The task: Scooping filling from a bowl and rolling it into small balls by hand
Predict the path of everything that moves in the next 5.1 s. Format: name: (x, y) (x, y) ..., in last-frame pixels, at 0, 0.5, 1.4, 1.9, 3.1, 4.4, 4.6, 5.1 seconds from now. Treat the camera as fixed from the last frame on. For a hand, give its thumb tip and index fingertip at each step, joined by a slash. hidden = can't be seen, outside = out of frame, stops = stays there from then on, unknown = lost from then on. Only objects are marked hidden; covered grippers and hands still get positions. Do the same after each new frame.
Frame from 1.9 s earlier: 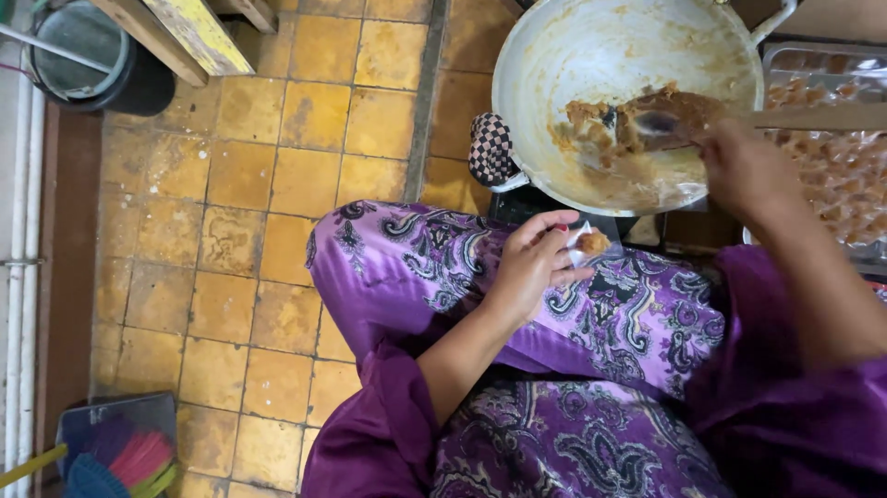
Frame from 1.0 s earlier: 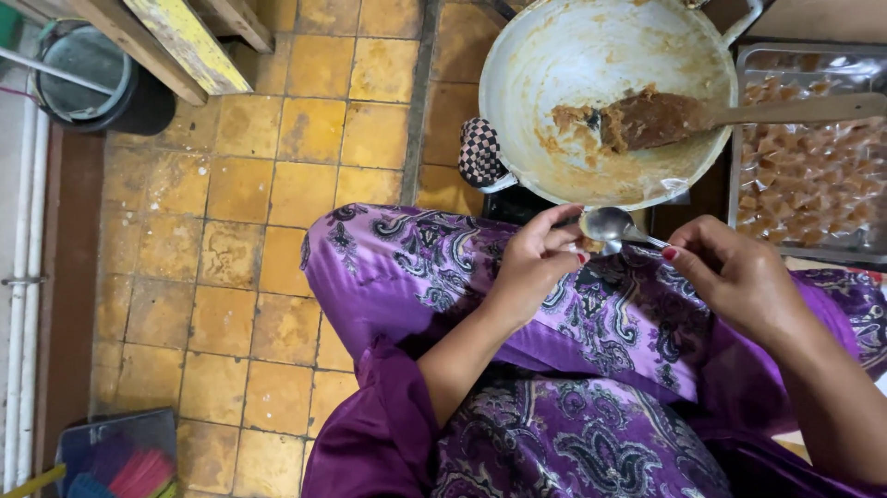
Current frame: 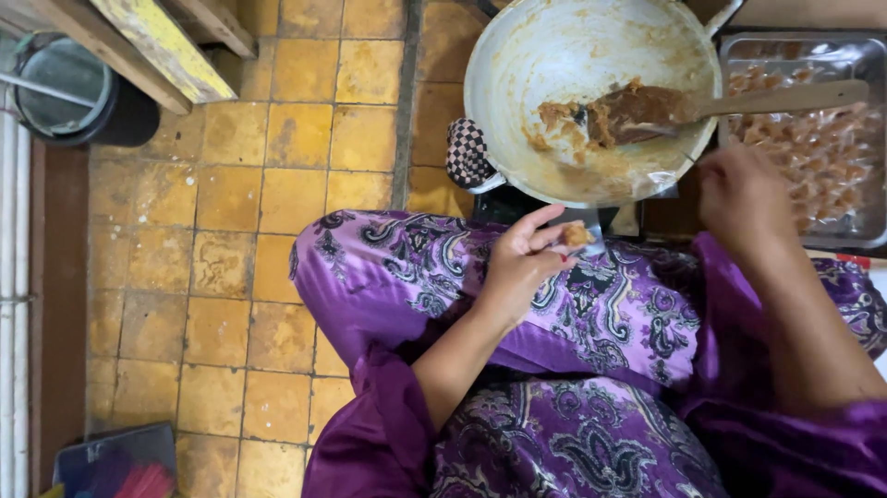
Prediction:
metal spoon: (665, 138) (650, 158) (730, 185) stops
brown filling piece in clear wrapper: (577, 237) (567, 223) (601, 251) (603, 226) (654, 297) (670, 299) (671, 304) (649, 254)
left hand: (570, 261)/(563, 208) (542, 219)/(554, 202) (567, 242)/(583, 235) (606, 249)/(610, 211) (638, 315)/(644, 272) (658, 307)/(664, 266) (667, 315)/(669, 272) (655, 285)/(651, 230)
right hand: (714, 178)/(700, 165) (647, 185)/(634, 179) (634, 259)/(608, 237) (652, 259)/(657, 219) (679, 250)/(668, 225) (726, 314)/(627, 221) (745, 327)/(629, 221) (701, 267)/(673, 213)

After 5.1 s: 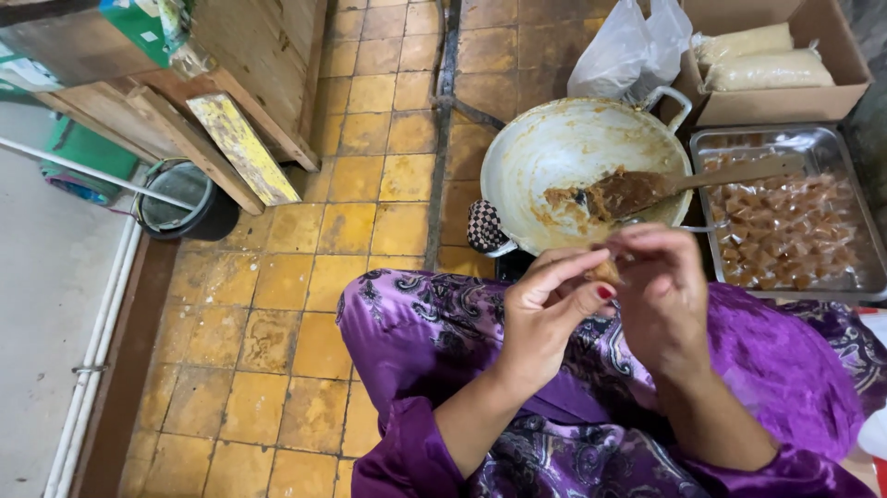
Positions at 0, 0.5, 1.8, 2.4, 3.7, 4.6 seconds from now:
brown filling piece in clear wrapper: (606, 271) (567, 238) (568, 223) (581, 235) (584, 247) (589, 243)
left hand: (610, 291)/(604, 253) (553, 226)/(559, 216) (542, 216)/(548, 195) (559, 233)/(567, 214) (563, 240)/(565, 212) (585, 252)/(584, 234)
right hand: (643, 276)/(623, 244) (586, 220)/(582, 216) (582, 231)/(578, 198) (591, 238)/(594, 219) (627, 236)/(602, 214) (610, 245)/(607, 240)

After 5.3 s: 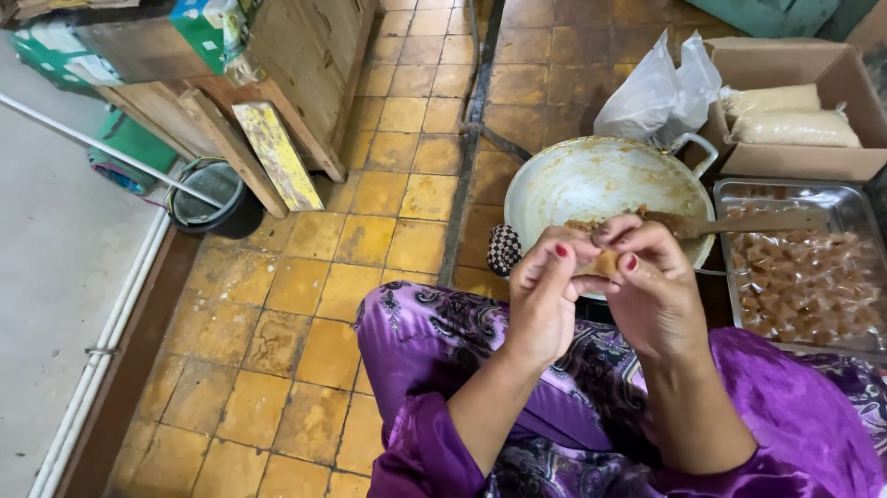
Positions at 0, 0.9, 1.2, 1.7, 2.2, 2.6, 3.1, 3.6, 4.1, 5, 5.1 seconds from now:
metal spoon: (710, 271) (710, 271) (710, 271) (710, 271) (710, 271) (662, 256) (592, 213) (581, 211) (582, 213) stops
brown filling piece in clear wrapper: (607, 264) (622, 288) (629, 278) hidden hidden hidden hidden hidden hidden hidden hidden
small clear plastic wrapper: hidden hidden hidden hidden (714, 392) (542, 288) hidden hidden hidden hidden hidden
left hand: (581, 254)/(591, 246) (621, 301)/(620, 291) (623, 288)/(621, 271) (740, 395)/(729, 370) (709, 373)/(718, 371) (548, 297)/(555, 273) (516, 288)/(517, 295) (507, 286)/(505, 296) stops
right hand: (624, 259)/(621, 250) (639, 304)/(628, 296) (643, 287)/(633, 284) outside (769, 303)/(766, 295) (689, 276)/(691, 265) (618, 233)/(619, 232) (599, 250)/(593, 237) (592, 259)/(592, 247) (607, 250)/(599, 243) (608, 255)/(601, 249)

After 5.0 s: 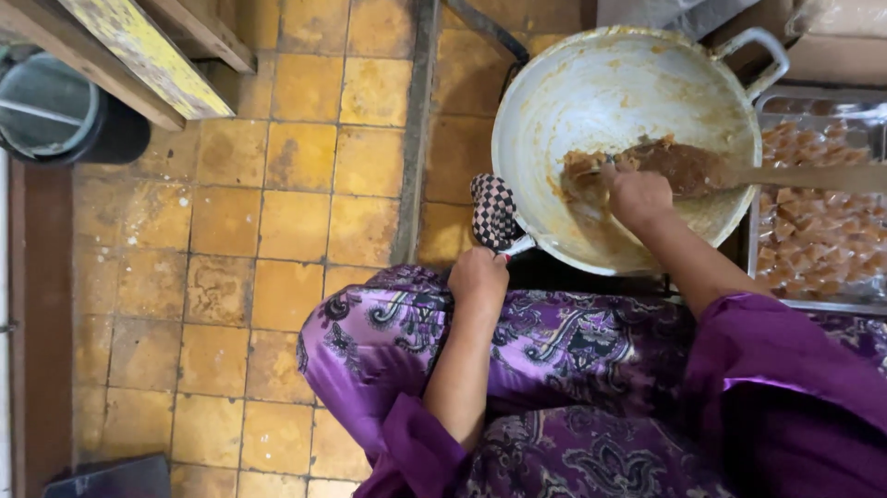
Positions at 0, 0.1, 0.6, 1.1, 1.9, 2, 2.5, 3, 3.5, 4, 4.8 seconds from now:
metal spoon: (604, 163) (605, 166) (608, 166) (608, 168) (600, 213) (595, 218) (598, 214) (590, 204) (606, 205) (609, 215) (621, 235)
left hand: (500, 259)/(495, 266) (500, 259)/(495, 265) (504, 260)/(496, 265) (501, 257)/(494, 261) (501, 257)/(494, 261) (501, 256)/(494, 262) (502, 256)/(494, 262) (501, 257)/(495, 263) (503, 259)/(496, 265) (523, 274)/(532, 271) (526, 257)/(544, 246)
right hand: (616, 193)/(605, 179) (618, 198)/(607, 187) (620, 193)/(616, 186) (625, 197)/(624, 201) (625, 221)/(617, 209) (612, 225)/(606, 213) (623, 223)/(618, 217) (606, 226)/(600, 207) (627, 224)/(620, 214) (634, 224)/(631, 221) (642, 246)/(633, 231)

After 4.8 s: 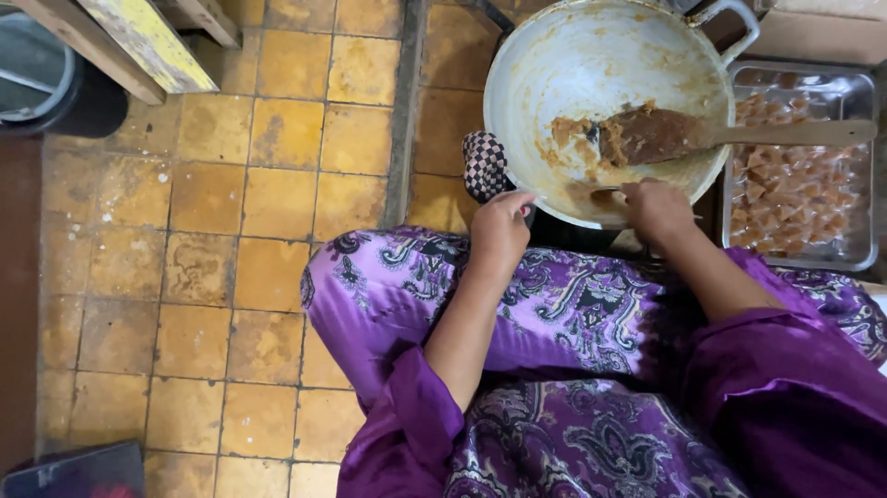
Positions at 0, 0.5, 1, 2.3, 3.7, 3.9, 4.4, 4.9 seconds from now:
metal spoon: (607, 195) (643, 170) (631, 175) (627, 204) (666, 188) stops
brown filling piece in clear wrapper: hidden (622, 169) (610, 172) (598, 206) (620, 257) (628, 272) (673, 248) (717, 241)
small clear plastic wrapper: (528, 203) (527, 195) (588, 182) (592, 210) (626, 264) (630, 269) (682, 255) (728, 258)
left hand: (519, 208)/(536, 198) (521, 204)/(535, 182) (593, 203)/(585, 153) (594, 223)/(577, 177) (600, 246)/(599, 239) (607, 254)/(608, 247) (665, 281)/(669, 223) (722, 279)/(714, 226)
right hand: (626, 206)/(618, 193) (667, 187)/(657, 174) (651, 217)/(656, 182) (648, 221)/(655, 200) (647, 271)/(632, 247) (657, 278)/(643, 259) (711, 272)/(710, 234) (754, 277)/(761, 270)

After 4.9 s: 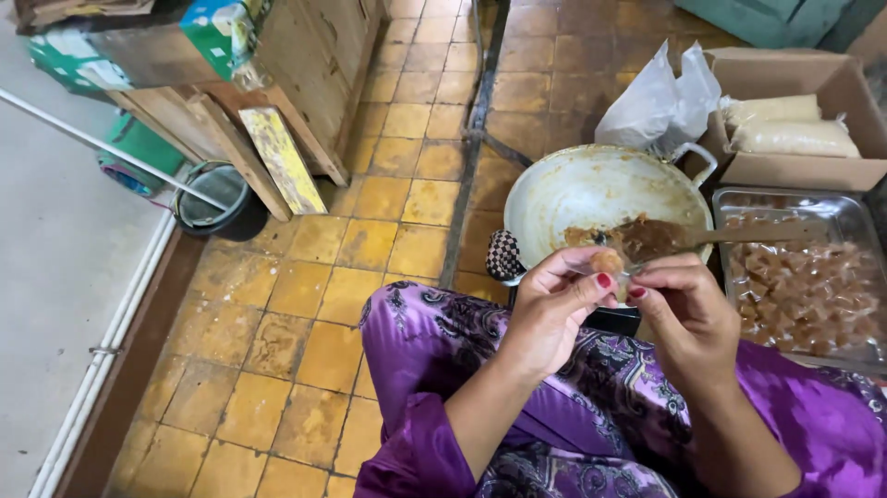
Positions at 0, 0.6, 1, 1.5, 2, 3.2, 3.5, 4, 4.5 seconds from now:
brown filling piece in clear wrapper: (606, 263) (621, 288) (639, 315) (633, 332) (606, 289) (568, 222) (572, 223) (573, 217) (590, 221)
small clear plastic wrapper: (615, 274) (639, 293) hidden hidden hidden hidden hidden hidden hidden
left hand: (606, 283)/(604, 254) (623, 308)/(623, 270) (627, 325)/(640, 299) (630, 339)/(639, 306) (589, 305)/(600, 272) (553, 212)/(557, 205) (556, 212)/(555, 208) (557, 209)/(560, 200) (572, 220)/(579, 202)
right hand: (639, 289)/(642, 284) (661, 313)/(671, 302) (667, 325)/(629, 258) (665, 336)/(595, 251) (617, 310)/(630, 294) (578, 204)/(569, 203) (583, 202)/(572, 203) (600, 220)/(594, 186) (602, 229)/(604, 204)

